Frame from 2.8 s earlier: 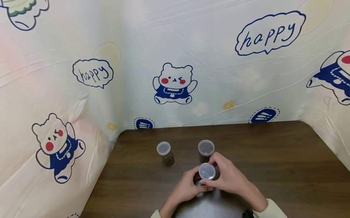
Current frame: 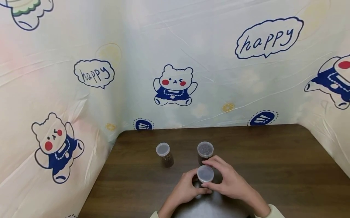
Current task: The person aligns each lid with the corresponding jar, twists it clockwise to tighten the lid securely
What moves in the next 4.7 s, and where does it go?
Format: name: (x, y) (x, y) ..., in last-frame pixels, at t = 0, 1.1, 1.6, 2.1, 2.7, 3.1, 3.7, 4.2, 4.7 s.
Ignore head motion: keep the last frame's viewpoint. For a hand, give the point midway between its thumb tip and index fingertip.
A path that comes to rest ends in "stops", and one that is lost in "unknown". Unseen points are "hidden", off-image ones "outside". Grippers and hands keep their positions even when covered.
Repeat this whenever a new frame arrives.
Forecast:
translucent round plastic lid: (206, 173) (205, 174) (206, 174) (206, 174) (220, 165) (230, 159) (240, 150) (244, 146) (244, 145)
clear jar with dark contents: (205, 182) (204, 183) (204, 183) (205, 184) (217, 175) (227, 168) (236, 159) (240, 155) (241, 153)
left hand: (206, 182) (205, 182) (204, 184) (202, 183) (214, 174) (223, 168) (233, 160) (236, 156) (237, 154)
right hand: (197, 174) (196, 176) (197, 177) (200, 178) (213, 170) (223, 163) (234, 155) (238, 149) (239, 148)

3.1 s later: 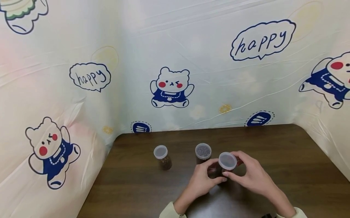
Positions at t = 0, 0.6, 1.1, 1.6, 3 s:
translucent round plastic lid: (227, 160) (237, 151) (241, 147) stops
clear jar with dark contents: (225, 170) (234, 160) (238, 156) stops
left hand: (221, 170) (230, 161) (234, 157) (235, 155) (230, 168)
right hand: (221, 165) (231, 156) (235, 150) (237, 149) (239, 146)

